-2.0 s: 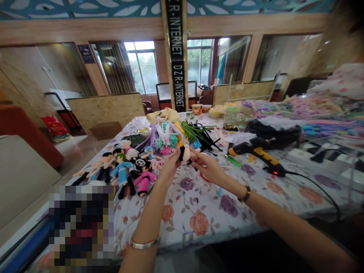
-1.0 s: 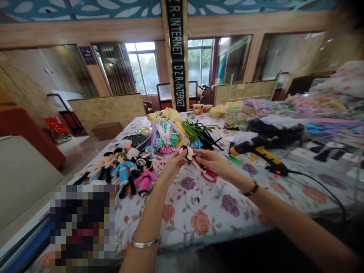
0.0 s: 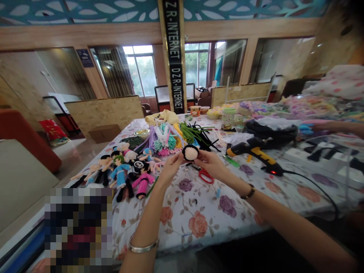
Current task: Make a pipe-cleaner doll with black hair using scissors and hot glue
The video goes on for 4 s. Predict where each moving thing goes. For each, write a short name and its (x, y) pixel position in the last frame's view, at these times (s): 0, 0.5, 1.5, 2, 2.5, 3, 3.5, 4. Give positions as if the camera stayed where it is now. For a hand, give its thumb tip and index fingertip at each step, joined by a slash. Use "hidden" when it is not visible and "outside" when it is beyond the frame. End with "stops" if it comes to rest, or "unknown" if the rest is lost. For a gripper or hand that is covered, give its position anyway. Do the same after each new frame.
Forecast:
left hand: (186, 154)/(191, 153) (193, 164)/(192, 146) (192, 160)/(182, 150) (192, 158)/(182, 151) (192, 157)/(185, 149) (185, 152)/(183, 152) (184, 152)/(185, 153) (184, 150)/(187, 152)
right hand: (194, 161)/(191, 158) (197, 170)/(195, 168) (194, 158)/(192, 150) (195, 156)/(197, 150) (195, 156)/(198, 147) (194, 158)/(196, 148) (195, 159)/(195, 149) (194, 159)/(195, 151)

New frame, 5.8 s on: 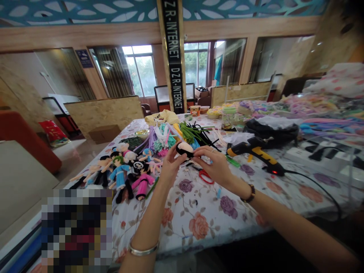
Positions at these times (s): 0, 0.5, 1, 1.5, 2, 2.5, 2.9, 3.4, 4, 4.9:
beige pipe-cleaner doll with black hair: (185, 151) (186, 152) (187, 153) (187, 155) (187, 156) (189, 158) (190, 161) (190, 162) (189, 156) (190, 157)
left hand: (186, 154)/(181, 142) (187, 156)/(181, 143) (185, 153)/(182, 143) (183, 151)/(182, 146) (181, 154)/(183, 149) (182, 153)/(185, 153) (182, 154)/(186, 156) (183, 156)/(187, 157) (192, 160)/(188, 150) (187, 153)/(186, 148)

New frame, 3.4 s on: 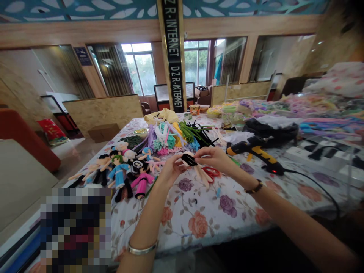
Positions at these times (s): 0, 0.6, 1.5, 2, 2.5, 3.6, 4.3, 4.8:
left hand: (183, 155)/(186, 156) (191, 159)/(187, 148) (186, 152)/(185, 147) (185, 152)/(185, 150) (183, 153)/(186, 155) (184, 156)/(187, 160) (184, 157)/(188, 161) (184, 152)/(184, 150)

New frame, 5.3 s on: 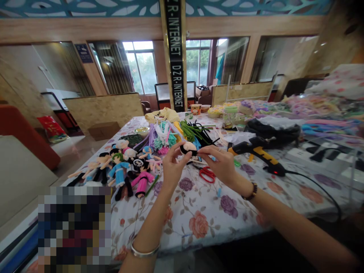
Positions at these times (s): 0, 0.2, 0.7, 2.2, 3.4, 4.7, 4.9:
beige pipe-cleaner doll with black hair: (189, 149) (191, 150) (191, 150) (190, 153) (171, 146) (181, 145) (181, 146)
black and yellow hot glue gun: (257, 149) (257, 149) (257, 149) (257, 149) (257, 149) (222, 142) (221, 143)
left hand: (191, 154)/(185, 143) (193, 156)/(186, 144) (192, 154)/(187, 144) (186, 151)/(185, 150) (172, 148)/(164, 145) (184, 151)/(175, 144) (184, 151)/(176, 144)
right hand: (200, 154)/(197, 155) (201, 153)/(197, 155) (201, 153)/(197, 155) (198, 156)/(197, 157) (261, 146)/(274, 148) (213, 155)/(215, 154) (211, 155)/(214, 155)

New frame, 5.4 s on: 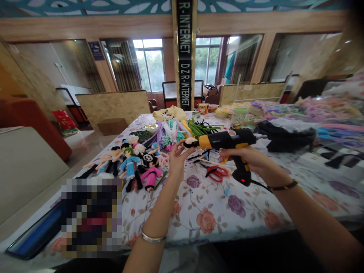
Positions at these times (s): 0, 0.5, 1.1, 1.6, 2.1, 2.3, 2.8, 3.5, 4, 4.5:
right hand: (220, 154)/(222, 155) (219, 155)/(221, 154) (219, 155)/(223, 154) (221, 155)/(224, 158) (221, 155)/(226, 159) (221, 155)/(226, 159) (222, 155)/(226, 159) stops

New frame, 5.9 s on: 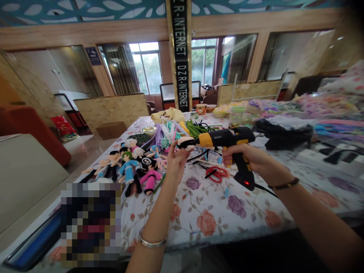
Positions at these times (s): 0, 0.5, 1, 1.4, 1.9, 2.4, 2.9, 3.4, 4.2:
beige pipe-cleaner doll with black hair: (185, 142) (185, 142) (184, 142) (184, 141) (183, 142) (181, 142) (175, 144) stops
black and yellow hot glue gun: (229, 140) (229, 140) (229, 140) (230, 139) (230, 140) (233, 144) (261, 130) (269, 147) (263, 147)
left hand: (189, 151)/(179, 140) (188, 152)/(178, 141) (188, 153)/(178, 143) (188, 152)/(177, 143) (186, 150)/(176, 142) (185, 149)/(174, 143) (172, 146)/(169, 146) stops
right hand: (222, 155)/(228, 157) (222, 155)/(227, 157) (223, 154)/(228, 158) (223, 154)/(228, 158) (220, 153)/(225, 158) (218, 154)/(225, 151) (244, 142)/(245, 139) (259, 153)/(260, 154) (258, 156)/(263, 156)

